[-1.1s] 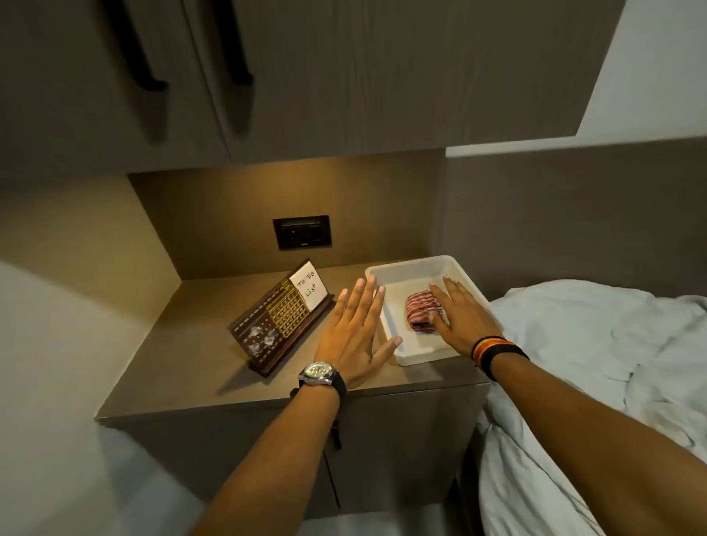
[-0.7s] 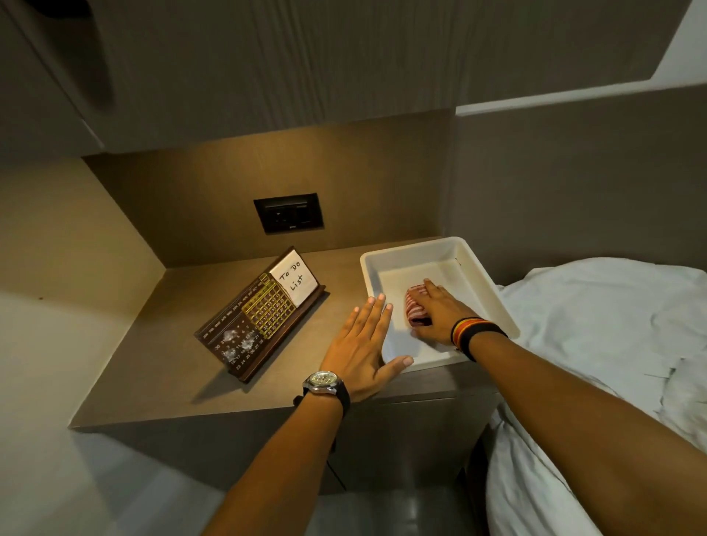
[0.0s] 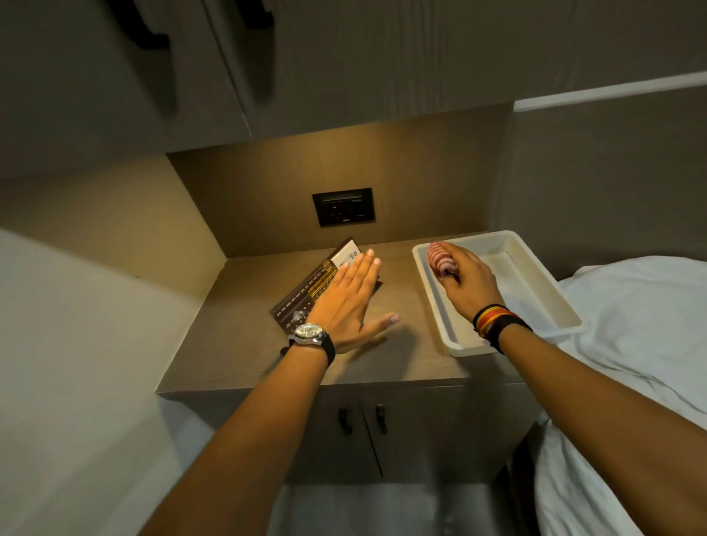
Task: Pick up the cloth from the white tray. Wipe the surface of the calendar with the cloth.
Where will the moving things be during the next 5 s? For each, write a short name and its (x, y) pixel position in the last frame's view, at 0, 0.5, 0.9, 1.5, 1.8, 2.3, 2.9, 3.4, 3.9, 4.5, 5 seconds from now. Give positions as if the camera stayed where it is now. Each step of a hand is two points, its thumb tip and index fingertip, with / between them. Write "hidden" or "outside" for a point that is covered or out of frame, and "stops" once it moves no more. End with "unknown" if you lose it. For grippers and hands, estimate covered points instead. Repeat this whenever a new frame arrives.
red and white striped cloth: (443, 261) (322, 311) (313, 314) (300, 322) (318, 309) (303, 315) (322, 327) (327, 313) (331, 278) (331, 313) (321, 329)
brown desk calendar with to-do note: (320, 290) (320, 290) (325, 290) (326, 292) (328, 292) (331, 291) (336, 294) (335, 293) (330, 296) (337, 293) (338, 292)
left hand: (391, 312)/(370, 259) (287, 351)/(292, 268) (296, 347)/(302, 269) (302, 344)/(305, 270) (307, 346)/(307, 272) (307, 345)/(305, 273) (308, 350)/(312, 265) (306, 349)/(310, 266) (311, 348)/(313, 266) stops
right hand: (439, 269)/(438, 245) (328, 324)/(324, 295) (304, 327)/(323, 297) (299, 335)/(300, 306) (319, 322)/(317, 293) (309, 334)/(301, 300) (323, 336)/(324, 309) (337, 315)/(333, 291) (341, 293)/(337, 262) (334, 330)/(337, 296) (330, 339)/(331, 307)

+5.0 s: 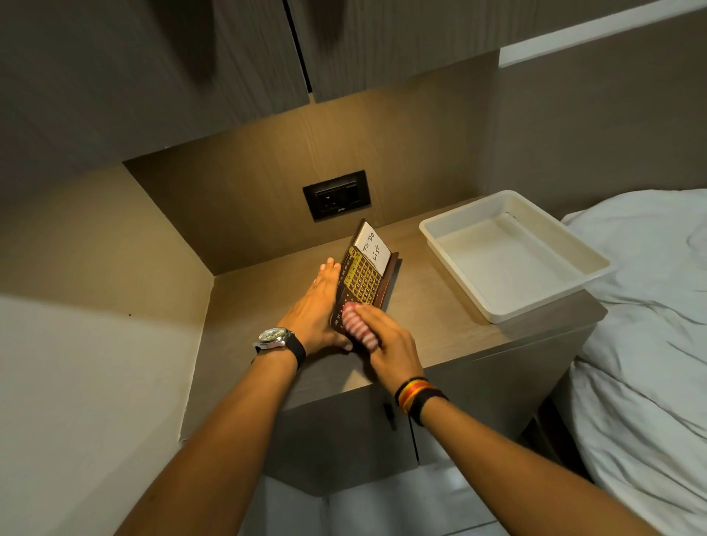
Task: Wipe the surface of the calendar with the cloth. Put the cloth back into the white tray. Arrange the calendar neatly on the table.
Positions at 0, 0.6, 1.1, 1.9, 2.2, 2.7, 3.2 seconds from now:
red and white striped cloth: (359, 326) (449, 239) (492, 257) (497, 255) stops
brown desk calendar with to-do note: (362, 284) (364, 285) (364, 285) (366, 283) (365, 283) (343, 260) (337, 269)
left hand: (355, 346)/(332, 261) (384, 304)/(349, 231) (509, 288)/(460, 254) (396, 312)/(338, 313) (363, 314)/(323, 323) (297, 267)/(291, 271) (296, 277)/(280, 279)
right hand: (367, 334)/(361, 300) (460, 240)/(443, 231) (494, 272)/(486, 239) (393, 241)/(387, 231) (386, 250)/(379, 240) (388, 255)/(386, 240) (386, 268)/(394, 248)

